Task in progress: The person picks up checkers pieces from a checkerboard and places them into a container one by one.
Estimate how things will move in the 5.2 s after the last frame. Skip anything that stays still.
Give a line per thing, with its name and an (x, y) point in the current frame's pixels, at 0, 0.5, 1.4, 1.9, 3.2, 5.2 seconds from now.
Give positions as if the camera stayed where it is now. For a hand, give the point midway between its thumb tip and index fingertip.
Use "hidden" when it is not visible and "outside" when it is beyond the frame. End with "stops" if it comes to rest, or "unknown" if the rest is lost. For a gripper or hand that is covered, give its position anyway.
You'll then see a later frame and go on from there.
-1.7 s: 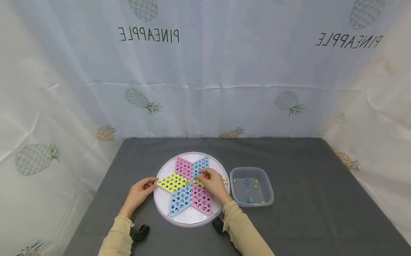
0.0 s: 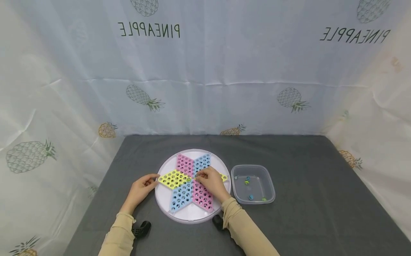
clear glass marble: (194, 178) (195, 178) (204, 176) (214, 173) (239, 171) hidden
right hand: (196, 179) (196, 179) (204, 179) (214, 177) (240, 173) (233, 170)

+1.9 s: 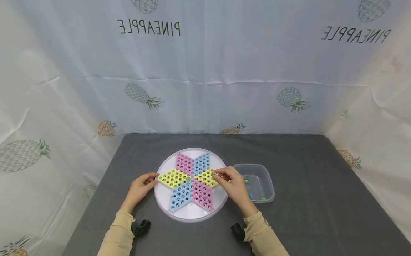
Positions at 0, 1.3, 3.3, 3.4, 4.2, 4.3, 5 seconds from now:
clear glass marble: (214, 173) (239, 171) hidden hidden hidden hidden hidden
right hand: (214, 176) (240, 172) (233, 169) (231, 169) (208, 169) (203, 170) (191, 174)

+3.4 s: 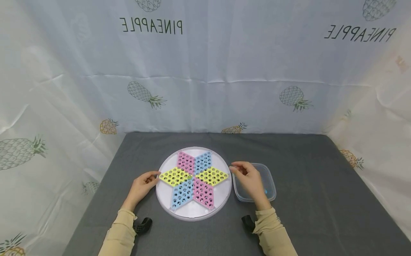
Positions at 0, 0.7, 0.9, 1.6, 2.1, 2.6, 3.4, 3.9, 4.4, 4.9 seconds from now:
right hand: (232, 168) (209, 168) (204, 169) (193, 173) (190, 177) (189, 179) (189, 179) (188, 181) (189, 180) (193, 178)

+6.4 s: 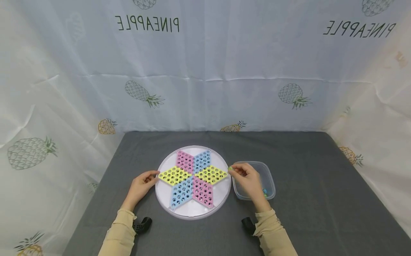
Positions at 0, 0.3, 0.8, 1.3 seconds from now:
yellow-green glass marble: (230, 169) (238, 169) (242, 171) (237, 181)
right hand: (231, 171) (238, 171) (243, 173) (243, 173)

